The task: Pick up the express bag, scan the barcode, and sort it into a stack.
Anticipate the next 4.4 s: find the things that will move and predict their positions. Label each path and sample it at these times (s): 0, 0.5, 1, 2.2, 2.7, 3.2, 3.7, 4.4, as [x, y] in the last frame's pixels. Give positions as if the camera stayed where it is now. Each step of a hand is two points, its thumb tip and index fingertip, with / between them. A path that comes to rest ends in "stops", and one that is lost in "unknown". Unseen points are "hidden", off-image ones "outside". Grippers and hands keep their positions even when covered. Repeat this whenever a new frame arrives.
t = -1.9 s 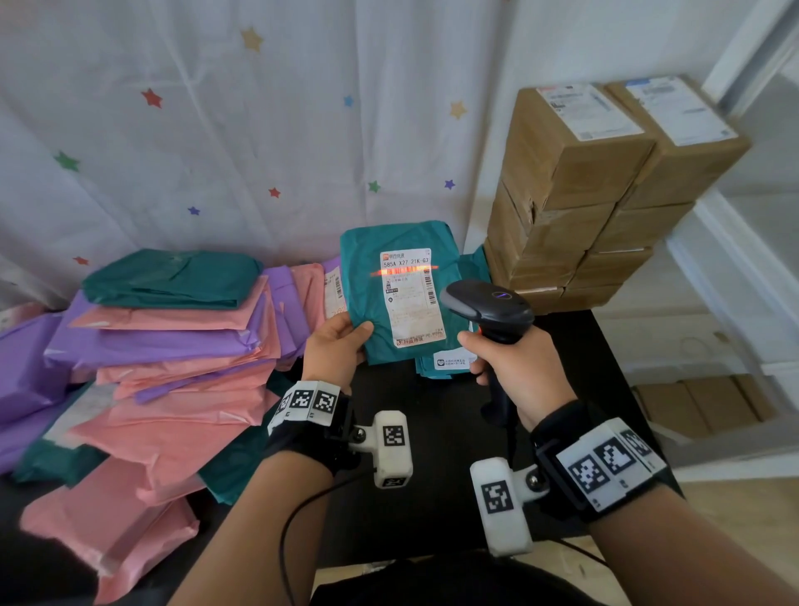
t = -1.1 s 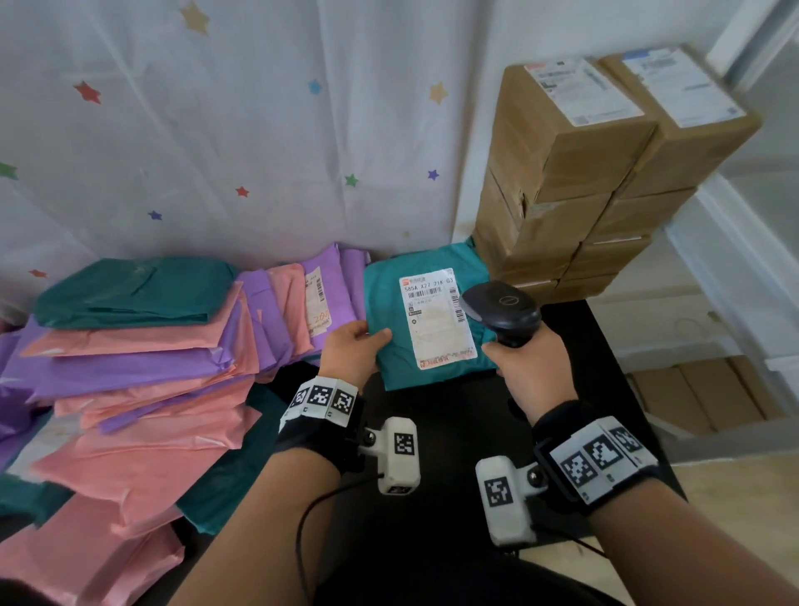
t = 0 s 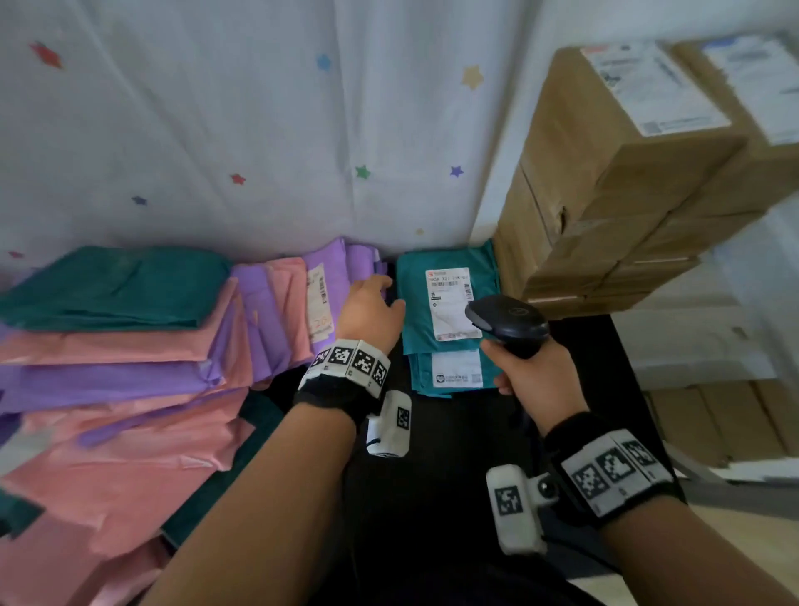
black barcode scanner: [509, 325] [376, 324] [372, 342] [592, 318] [570, 308] [500, 352] [497, 353] [517, 334]
teal express bag: [119, 289] [114, 283] [122, 268] [445, 349] [428, 338] [396, 286] [393, 294] [404, 294]
left hand: [396, 299]/[386, 277] [164, 310]/[175, 290] [119, 266]/[132, 259] [326, 301]/[327, 279] [384, 352]/[373, 331] [383, 342]/[368, 327] [375, 345]/[355, 328] [384, 331]/[367, 317]
right hand: [482, 342]/[497, 341] [349, 340]/[363, 341] [339, 360]/[356, 358] [529, 357]/[542, 321] [527, 337]/[544, 329] [467, 377]/[478, 381] [463, 381]/[475, 382] [477, 371]/[496, 359]

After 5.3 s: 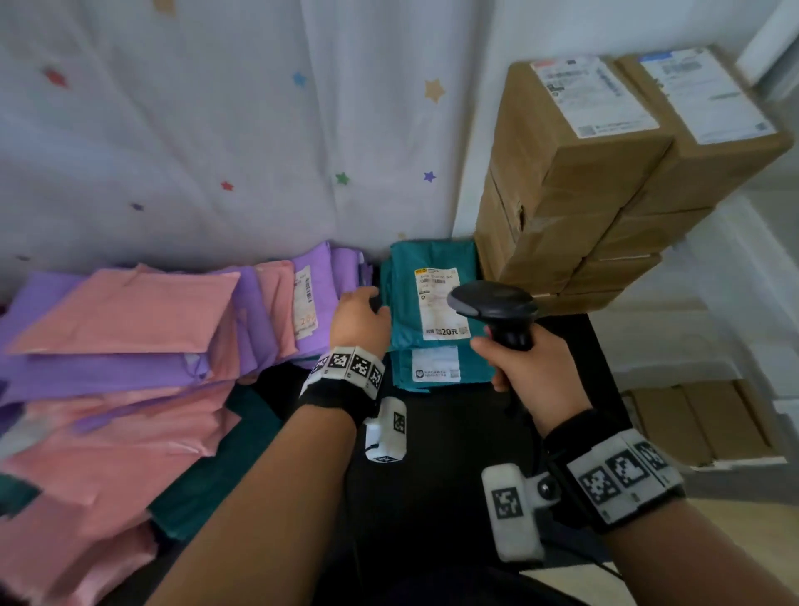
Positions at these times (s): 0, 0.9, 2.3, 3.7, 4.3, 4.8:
black barcode scanner: [497, 309] [318, 323] [539, 285] [421, 317] [494, 312] [523, 304]
pink express bag: [129, 312] [101, 304] [413, 316] [301, 319] [390, 295] [433, 275]
left hand: [379, 306]/[372, 286] [118, 304]/[128, 298] [396, 350]/[410, 357] [316, 313]/[320, 301] [376, 302]/[376, 287] [400, 291]/[390, 283]
right hand: [472, 335]/[486, 332] [296, 362]/[308, 353] [478, 311]/[501, 298] [388, 336]/[401, 335] [460, 331]/[471, 328] [490, 320]/[503, 321]

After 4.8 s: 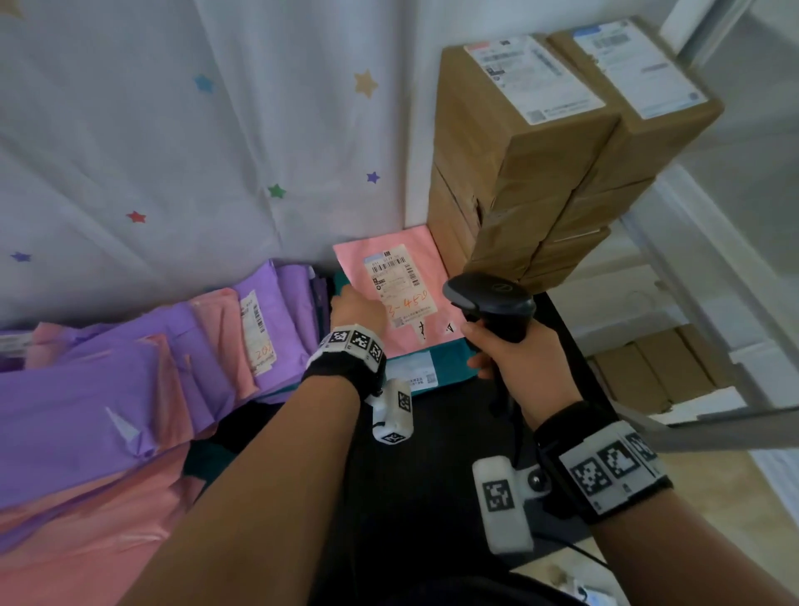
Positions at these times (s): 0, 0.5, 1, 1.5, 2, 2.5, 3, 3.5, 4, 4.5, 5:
black barcode scanner: [493, 301] [387, 320] [252, 374] [298, 348] [374, 341] [401, 319] [415, 323] [385, 351] [394, 342] [446, 321] [498, 304]
pink express bag: [399, 290] [300, 374] stops
purple express bag: [69, 425] [69, 425] outside outside [223, 369] [299, 379] [292, 393] [281, 322] [281, 325] [336, 314] [400, 281]
left hand: [361, 304]/[348, 295] [233, 351]/[240, 328] [130, 465]/[112, 412] outside/[8, 369] [104, 313]/[138, 309] [202, 351]/[138, 292] [272, 383]/[263, 396] [282, 375]/[277, 352] [278, 376]/[273, 352] [326, 356]/[323, 346] [382, 306]/[373, 297]
right hand: [463, 324]/[475, 322] [362, 339]/[378, 351] [230, 408]/[250, 409] [273, 395]/[285, 392] [330, 381]/[347, 354] [397, 374]/[401, 361] [383, 361]/[417, 354] [352, 377]/[368, 375] [358, 367]/[371, 369] [412, 347]/[423, 344] [463, 325]/[473, 324]

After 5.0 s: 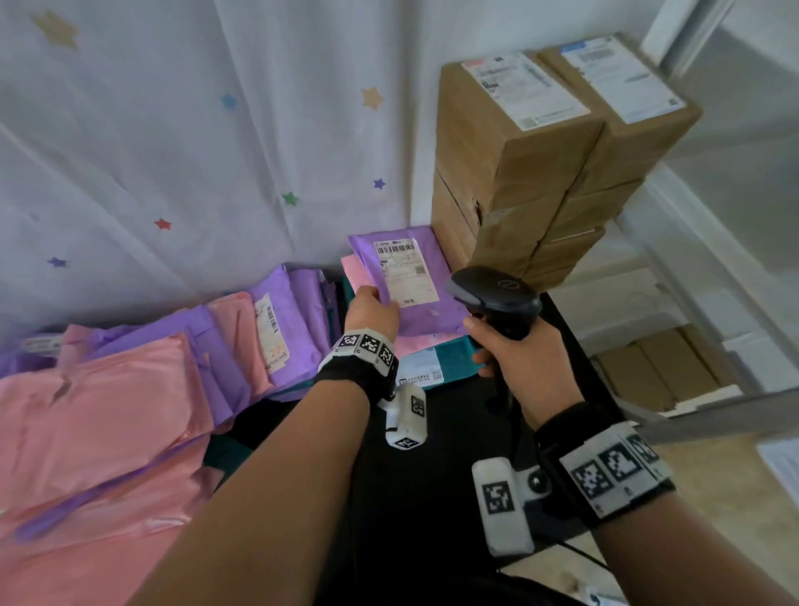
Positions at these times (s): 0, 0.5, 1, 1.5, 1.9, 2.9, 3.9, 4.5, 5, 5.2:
black barcode scanner: [498, 297] [404, 319] [271, 374] [286, 343] [337, 299] [464, 310] [394, 330] [435, 311] [490, 302] [469, 302]
purple express bag: [406, 280] [423, 347] stops
pink express bag: [97, 425] [97, 425] [100, 413] [105, 369] [248, 383] [342, 295] [304, 309] [339, 292] [401, 279] [391, 290]
left hand: [389, 305]/[381, 297] [275, 341]/[282, 326] [114, 464]/[109, 421] [29, 381]/[44, 353] [233, 335]/[250, 318] [335, 361]/[335, 354] [288, 359]/[285, 350] [322, 331]/[316, 319] [381, 302]/[370, 296] [360, 316]/[349, 291]
right hand: [466, 318]/[475, 318] [377, 342]/[389, 337] [247, 409]/[261, 396] [263, 382]/[274, 372] [302, 344]/[322, 310] [422, 338]/[437, 324] [366, 356]/[376, 358] [405, 335]/[417, 327] [461, 322]/[472, 324] [440, 324]/[452, 323]

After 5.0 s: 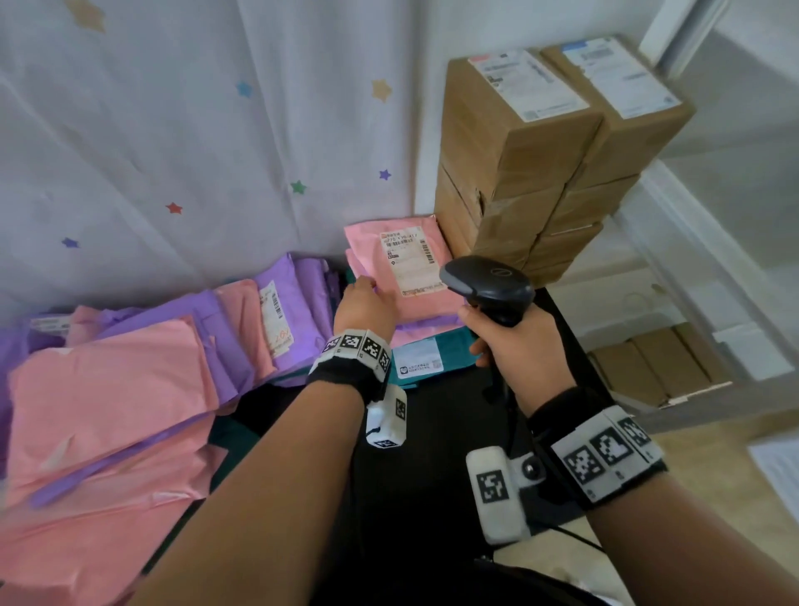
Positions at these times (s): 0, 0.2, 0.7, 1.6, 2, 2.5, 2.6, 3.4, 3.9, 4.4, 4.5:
black barcode scanner: [491, 287] [470, 288] [325, 333] [263, 324] [292, 288] [433, 268] [436, 274] [386, 316] [363, 327] [376, 317] [382, 314]
pink express bag: [110, 400] [110, 400] [108, 397] [110, 374] [221, 400] [329, 324] [333, 322] [282, 287] stops
left hand: [385, 289]/[373, 284] [364, 302]/[353, 278] [165, 408]/[162, 376] [7, 341]/[36, 329] [171, 331]/[192, 325] [323, 381]/[329, 391] [327, 368]/[347, 374] [274, 338]/[257, 318] [271, 335]/[254, 317] [272, 333]/[259, 321] [279, 331]/[265, 319]
right hand: [462, 307]/[473, 309] [443, 308]/[454, 308] [304, 362]/[311, 359] [246, 367]/[251, 365] [278, 339]/[282, 324] [389, 308]/[407, 285] [393, 313]/[413, 292] [354, 343]/[365, 338] [333, 356]/[339, 356] [344, 347]/[351, 340] [353, 345]/[360, 340]

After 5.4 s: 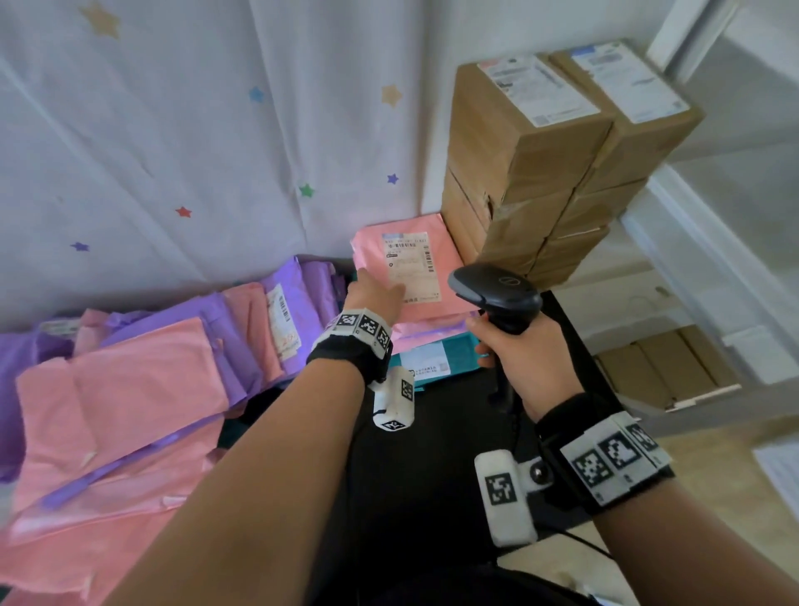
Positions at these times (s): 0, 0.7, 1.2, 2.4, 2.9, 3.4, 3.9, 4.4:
black barcode scanner: [498, 295] [323, 335] [291, 352] [467, 257] [462, 275] [442, 289] [435, 296] [363, 326]
pink express bag: [119, 402] [126, 392] [123, 389] [359, 298] [347, 297] [334, 311] [286, 282] [280, 301]
left hand: [396, 288]/[366, 277] [155, 425]/[161, 388] [135, 409]/[144, 393] [354, 349]/[364, 364] [331, 345]/[341, 347] [302, 347]/[311, 366] [284, 334]/[273, 321] [252, 337]/[248, 326]
right hand: [468, 317]/[477, 316] [301, 364]/[310, 360] [265, 384]/[276, 379] [417, 296]/[434, 283] [407, 311]/[429, 296] [388, 331]/[407, 314] [385, 330]/[405, 317] [333, 365]/[349, 369]

